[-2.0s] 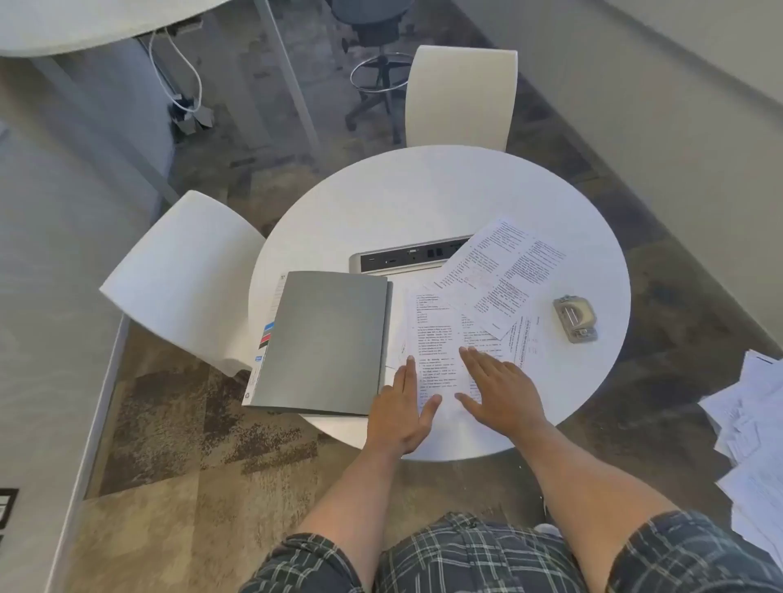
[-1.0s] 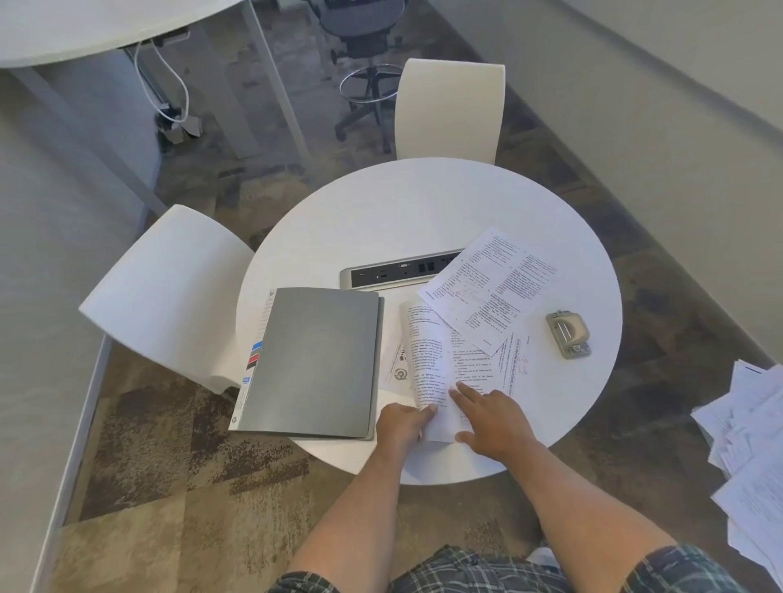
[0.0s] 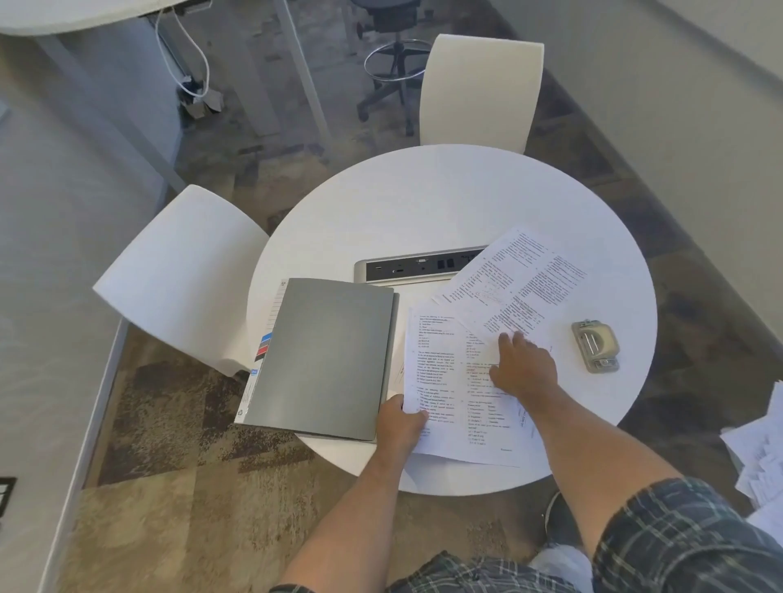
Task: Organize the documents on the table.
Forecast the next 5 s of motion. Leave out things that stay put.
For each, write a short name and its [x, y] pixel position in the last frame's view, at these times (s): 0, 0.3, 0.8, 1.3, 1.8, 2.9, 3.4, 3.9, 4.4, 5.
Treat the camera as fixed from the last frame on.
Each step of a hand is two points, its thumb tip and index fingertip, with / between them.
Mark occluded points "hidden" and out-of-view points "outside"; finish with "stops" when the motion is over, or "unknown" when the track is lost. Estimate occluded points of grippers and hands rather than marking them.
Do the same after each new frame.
two-column printed sheet: [511, 286] [513, 285] [514, 285] [518, 286] [520, 288] [524, 299] [489, 341] [466, 377] [446, 385] [400, 393]
printed cover sheet marked A: [536, 379] [536, 379] [536, 379] [536, 379] [536, 379] [536, 379] [536, 379] [536, 379] [536, 379] [486, 373]
left hand: [424, 413]/[421, 408] [422, 409]/[419, 405] [423, 404]/[419, 402] [422, 404]/[418, 405] [420, 404]/[418, 405] [423, 404]/[420, 404] [416, 413]/[422, 409] [425, 388]/[428, 405] [397, 411]/[409, 406] [358, 418]/[366, 415]
right hand: [498, 365]/[508, 334] [507, 354]/[505, 332] [513, 359]/[511, 348] [456, 330]/[470, 299] [436, 302]/[459, 282] [459, 312]/[450, 287] [460, 386]/[465, 391] [457, 444]/[462, 448] [507, 401]/[502, 378] [491, 430]/[489, 392]

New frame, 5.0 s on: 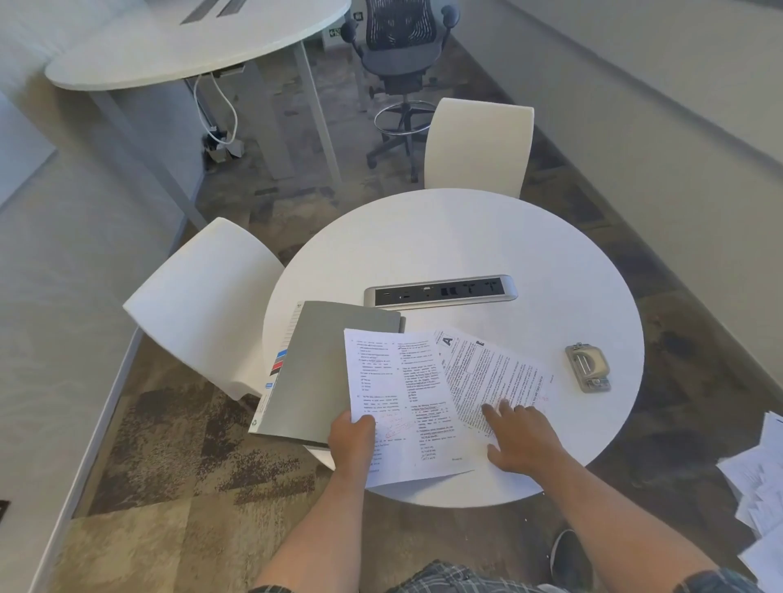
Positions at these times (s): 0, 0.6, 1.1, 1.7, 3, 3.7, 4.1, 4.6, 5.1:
printed cover sheet marked A: [486, 381] [486, 376] [455, 356] [448, 404] [463, 413] [477, 367] [479, 361] [479, 378] [465, 374]
left hand: [367, 426]/[375, 424] [365, 422]/[372, 422] [377, 421]/[382, 406] [398, 431]/[410, 414] [431, 428]/[433, 413] [432, 392]/[429, 384] [428, 381]/[427, 376] [427, 399]/[421, 408] [419, 397]/[424, 391]
right hand: [491, 442]/[489, 407] [515, 421]/[501, 393] [474, 392]/[475, 356] [421, 464]/[417, 400] [481, 402]/[481, 404] [498, 383]/[500, 366] [499, 379]/[501, 356] [501, 396]/[504, 379] [512, 389]/[509, 379]

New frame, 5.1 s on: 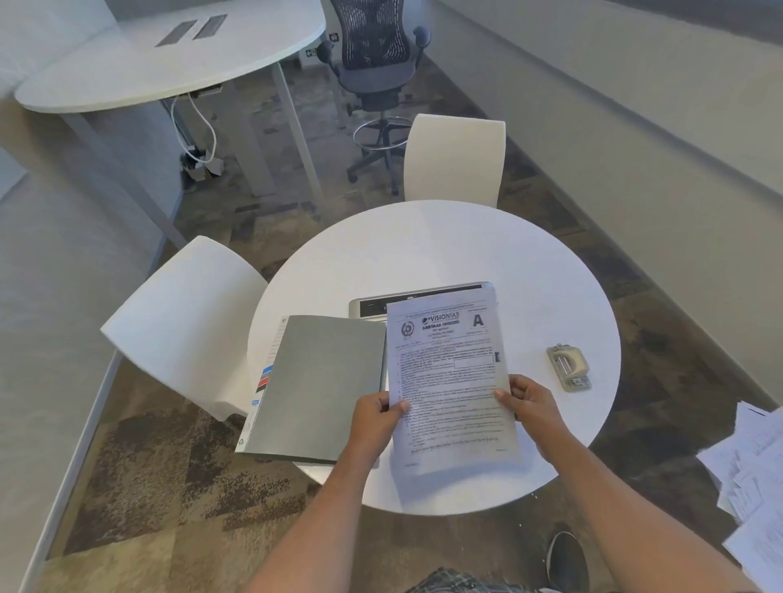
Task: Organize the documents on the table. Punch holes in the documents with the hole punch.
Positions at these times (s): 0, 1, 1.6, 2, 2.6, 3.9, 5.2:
printed cover sheet marked A: [449, 379] [455, 405] [455, 398] [457, 396] [460, 400] hidden hidden
metal hole punch: [569, 367] [569, 367] [567, 363] [551, 370] [523, 381] [523, 377] [514, 384]
left hand: [407, 405]/[411, 399] [401, 421]/[403, 426] [408, 419]/[407, 421] [411, 419]/[408, 421] [411, 422]/[408, 422] [409, 401]/[410, 405] [416, 403]/[418, 410]
right hand: [497, 393]/[493, 383] [498, 415]/[503, 406] [568, 361]/[587, 351] [557, 365]/[564, 360] [532, 381]/[537, 372] [513, 385]/[509, 377] [521, 374]/[522, 378]

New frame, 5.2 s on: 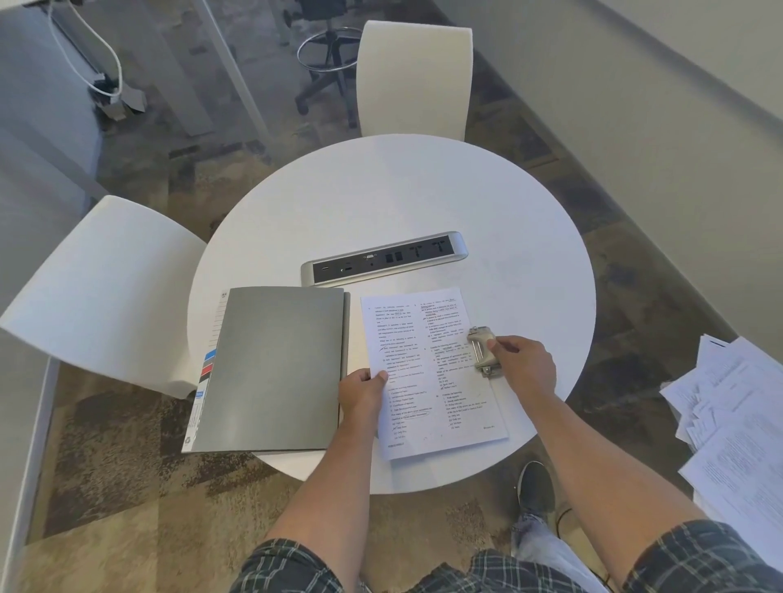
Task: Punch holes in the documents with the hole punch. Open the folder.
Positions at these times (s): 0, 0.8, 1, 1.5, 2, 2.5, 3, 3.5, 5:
two-column printed sheet: [431, 369] [428, 369] [430, 369] [430, 370] [430, 367] [429, 366] [429, 368] [429, 369] [474, 371]
metal hole punch: [486, 351] [481, 355] [481, 355] [480, 355] [479, 354] [479, 354] [480, 354] [493, 347] [530, 329]
left hand: [382, 377]/[383, 385] [381, 373]/[382, 381] [381, 375]/[381, 383] [381, 373]/[379, 379] [381, 372]/[374, 380] [381, 371]/[376, 379] [383, 372]/[376, 381] [383, 372]/[380, 382] [421, 377]/[420, 368]
right hand: [492, 338]/[494, 340] [485, 345]/[487, 352] [485, 346]/[488, 356] [482, 348]/[504, 364] [489, 352]/[504, 341] [500, 354]/[503, 348] [483, 350]/[509, 357] [498, 341]/[513, 348] [448, 408]/[446, 366]

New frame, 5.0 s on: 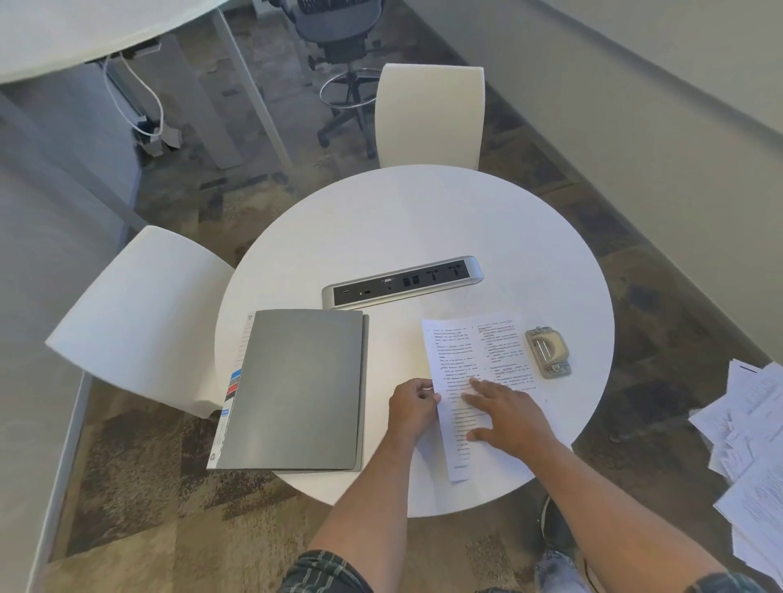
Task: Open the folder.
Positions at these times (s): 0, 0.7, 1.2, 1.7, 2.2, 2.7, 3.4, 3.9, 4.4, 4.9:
left hand: [439, 399]/[438, 390] [367, 408]/[338, 382] [358, 412]/[335, 382] [368, 415]/[340, 375] [366, 421]/[337, 375] [368, 426]/[362, 389] [368, 422]/[354, 376] [364, 416]/[364, 392] [353, 409]/[358, 368] [345, 381]/[345, 329]
right hand: [466, 431]/[463, 388] [408, 423]/[403, 384] [381, 485]/[354, 447] [384, 489]/[357, 456] [383, 488]/[358, 450] [384, 488]/[360, 453] [383, 488]/[359, 451] [382, 490]/[361, 443] [384, 490]/[358, 450] [380, 475]/[365, 442]

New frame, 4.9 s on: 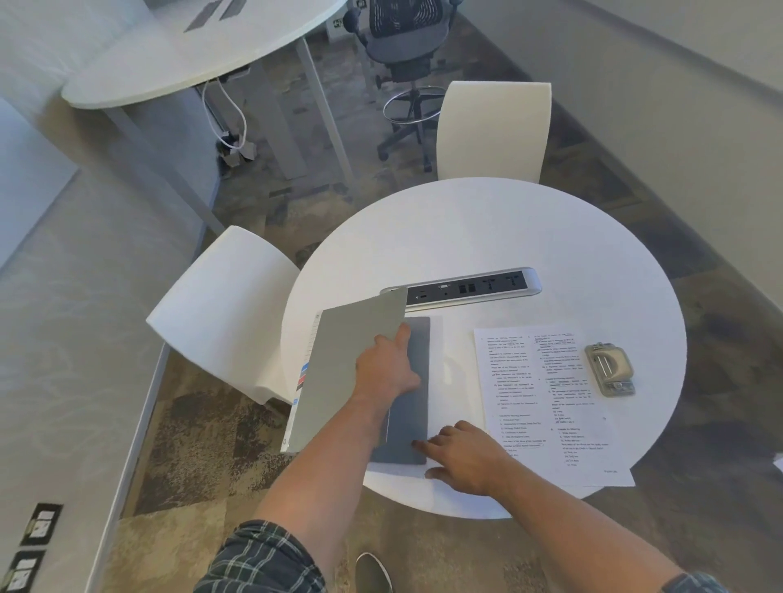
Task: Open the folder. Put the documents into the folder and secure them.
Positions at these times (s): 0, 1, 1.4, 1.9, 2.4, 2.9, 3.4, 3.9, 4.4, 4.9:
two-column printed sheet: [547, 405] [547, 405] [547, 405] [547, 405] [547, 405] [547, 405] [547, 405] [547, 405] [544, 398] [524, 390]
grey ring binder folder: [358, 379] [366, 415] [365, 415] [363, 414] stops
left hand: [403, 375]/[405, 327] [267, 384]/[278, 329] [248, 434]/[244, 398] [348, 439]/[349, 407] [366, 446]/[369, 426] [358, 444]/[360, 440] [362, 441]/[363, 426] [456, 471]/[451, 420] [456, 485]/[450, 424] [458, 469]/[449, 426]
right hand: [430, 470]/[416, 438] [449, 465]/[435, 423] [448, 468]/[423, 421] [432, 462]/[399, 418] [390, 458]/[373, 420] [392, 437]/[373, 420] [399, 439]/[380, 415] [538, 415]/[586, 408] [547, 419]/[606, 418] [560, 399]/[568, 396]

